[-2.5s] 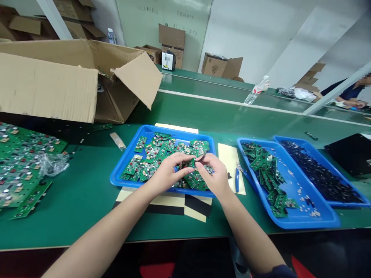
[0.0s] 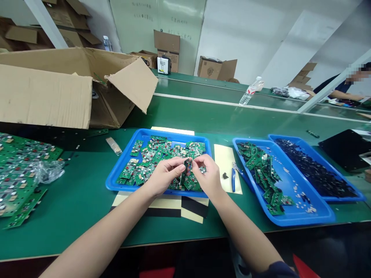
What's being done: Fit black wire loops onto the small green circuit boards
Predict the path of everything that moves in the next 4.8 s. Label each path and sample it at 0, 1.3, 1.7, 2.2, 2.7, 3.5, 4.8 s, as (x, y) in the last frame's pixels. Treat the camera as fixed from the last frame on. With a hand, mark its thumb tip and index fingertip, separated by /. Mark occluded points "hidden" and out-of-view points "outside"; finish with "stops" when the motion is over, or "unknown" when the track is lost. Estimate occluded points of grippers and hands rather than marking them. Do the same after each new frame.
small green circuit board: (185, 171) (184, 162) (185, 165) (185, 168) (185, 171) (182, 180) hidden
left hand: (188, 167)/(193, 162) (182, 164)/(185, 154) (184, 170)/(189, 159) (185, 172)/(190, 162) (186, 173)/(192, 169) (188, 168)/(188, 172) (167, 161)/(167, 149)
right hand: (194, 163)/(192, 166) (190, 165)/(188, 167) (186, 171)/(191, 175) (189, 172)/(195, 175) (186, 172)/(190, 176) (188, 168)/(184, 166) (254, 154)/(259, 144)

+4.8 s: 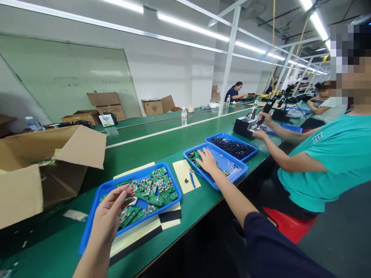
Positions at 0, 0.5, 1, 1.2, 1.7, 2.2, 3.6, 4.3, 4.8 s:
long black strip: hidden hidden hidden hidden hidden (133, 260) (161, 176) (155, 182) (153, 187)
right hand: (199, 160)/(200, 152) (204, 162)/(198, 156) (212, 158)/(208, 154) (206, 159)/(208, 152) (132, 260)/(123, 263) (115, 272)/outside (160, 177)/(160, 174) (158, 189)/(149, 180) (159, 192)/(148, 184)

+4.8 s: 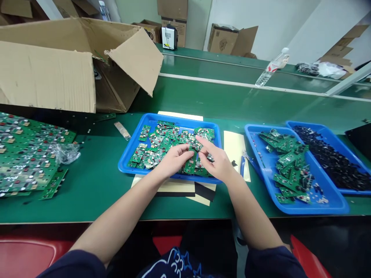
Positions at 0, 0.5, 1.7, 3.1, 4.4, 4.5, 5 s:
long black strip: (198, 145) (198, 147) (202, 144) (186, 124) (198, 177) (198, 180) (201, 177)
left hand: (195, 153)/(193, 158) (195, 154)/(196, 161) (193, 149)/(186, 160) (191, 151)/(197, 136) (188, 152)/(198, 142) (188, 152)/(198, 141) (194, 156)/(197, 146)
right hand: (202, 155)/(193, 137) (202, 155)/(190, 140) (207, 147)/(204, 150) (203, 152)/(199, 148) (195, 157)/(194, 162) (194, 157)/(195, 163) (195, 154)/(198, 161)

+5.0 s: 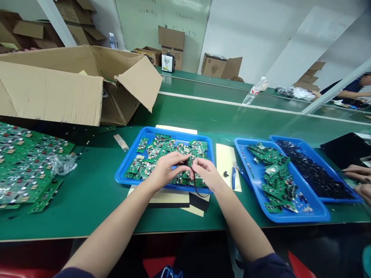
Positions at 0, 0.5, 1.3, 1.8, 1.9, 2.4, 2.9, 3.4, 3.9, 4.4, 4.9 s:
small green circuit board: (190, 164) (187, 170) (189, 162) (189, 170) (189, 171) (188, 176) (181, 152) (193, 163) (191, 162) stops
long black strip: (196, 186) (193, 163) (201, 177) (194, 160) (193, 161) (195, 162) (189, 138) (198, 153) (195, 155) (191, 168) (192, 167)
left hand: (190, 167)/(193, 157) (190, 164)/(186, 175) (189, 163)/(192, 153) (192, 167)/(197, 159) (192, 167)/(198, 160) (194, 174)/(197, 174) (180, 156)/(187, 146) (188, 168)/(200, 158) (188, 166)/(199, 157) (180, 163)/(192, 157) (184, 164)/(195, 155)
right hand: (191, 164)/(193, 171) (195, 163)/(194, 164) (192, 165)/(194, 170) (194, 162)/(194, 165) (195, 161)/(194, 163) (200, 160)/(193, 160) (228, 156)/(219, 160) (197, 160)/(197, 163) (198, 163)/(195, 167) (224, 151)/(219, 150) (191, 166)/(190, 174)

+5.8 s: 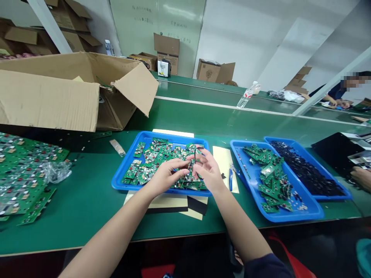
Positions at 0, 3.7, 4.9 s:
small green circuit board: (191, 168) (199, 158) (190, 160)
long black strip: (195, 154) (203, 136) (206, 147)
left hand: (189, 171)/(194, 166) (168, 146)/(170, 141) (193, 168)/(190, 160)
right hand: (196, 164)/(197, 148) (196, 157)/(209, 139) (199, 158)/(210, 142)

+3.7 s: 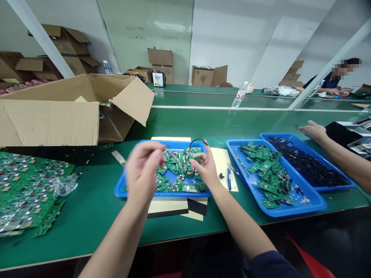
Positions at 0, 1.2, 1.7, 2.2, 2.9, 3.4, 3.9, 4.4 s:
small green circuit board: (195, 161) (186, 163) (180, 167) (185, 168) (181, 170) (185, 168) stops
long black strip: (197, 140) (200, 150) (194, 155) (194, 164) (209, 157) (196, 168) stops
left hand: (161, 153)/(164, 148) (188, 171)/(187, 164) (183, 165)/(179, 174) (183, 167)/(181, 175) (182, 164)/(181, 171) (186, 165)/(184, 169) (189, 167)/(184, 170) (189, 169)/(186, 171)
right hand: (192, 160)/(203, 142) (194, 161)/(205, 145) (196, 165)/(195, 155) (196, 166)/(192, 163) (212, 156)/(212, 154) (198, 163)/(192, 159) (194, 166)/(189, 154) (195, 164)/(189, 157)

